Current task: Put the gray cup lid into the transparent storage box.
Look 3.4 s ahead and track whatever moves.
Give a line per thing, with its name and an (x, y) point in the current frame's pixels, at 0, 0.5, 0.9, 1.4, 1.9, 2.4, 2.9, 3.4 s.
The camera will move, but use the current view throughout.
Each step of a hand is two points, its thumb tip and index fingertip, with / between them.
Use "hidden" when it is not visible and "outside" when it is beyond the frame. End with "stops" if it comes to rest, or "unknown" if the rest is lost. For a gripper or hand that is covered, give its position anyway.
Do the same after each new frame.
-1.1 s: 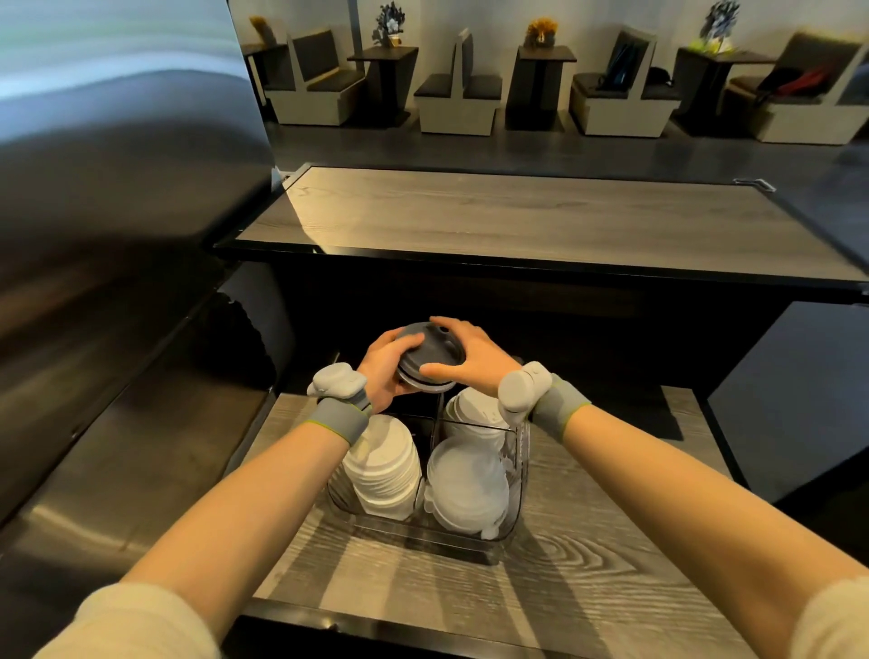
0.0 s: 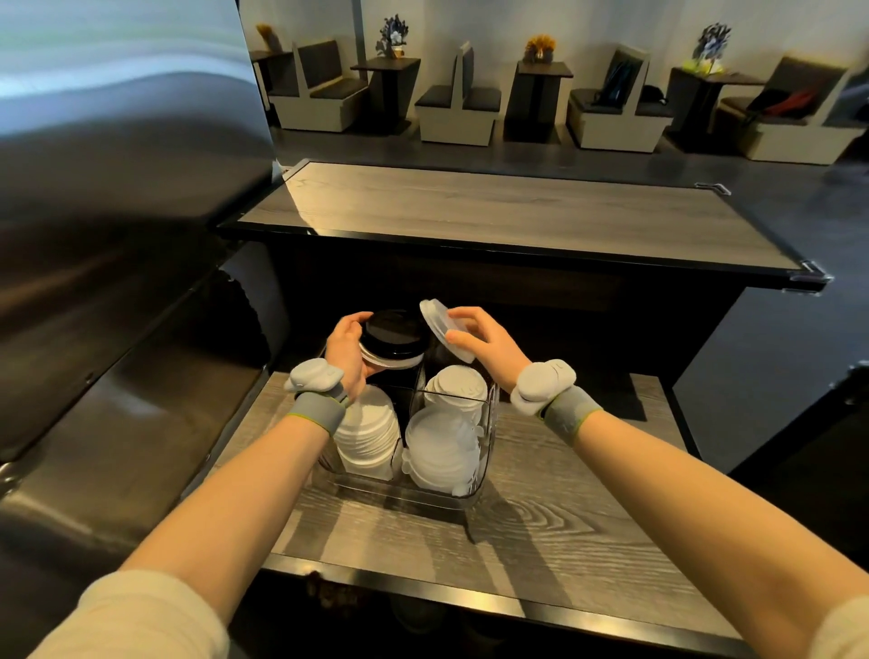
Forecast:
translucent gray cup lid: (445, 330) (439, 436) stops
black cup lid: (394, 333) (385, 333) (377, 326) (373, 311) (394, 337) hidden hidden hidden
small stack of white cup lids: (391, 359) (380, 359) (360, 348) (333, 317) (335, 310) (368, 327) (447, 359) (460, 387)
translucent gray cup lid: hidden hidden hidden hidden hidden hidden (392, 345) (417, 359)
left hand: (354, 327)/(372, 316) (346, 325)/(366, 313) (343, 313)/(360, 303) (319, 309)/(329, 301) (314, 300)/(322, 289) (352, 311)/(360, 308) (372, 334)/(369, 320) (400, 342)/(403, 335)
right hand: (439, 343)/(440, 324) (426, 397)/(429, 383) (368, 335)/(380, 300) (365, 323)/(382, 298) (379, 350)/(395, 316) (371, 334)/(374, 314) (445, 373)/(455, 351) (410, 364)/(414, 329)

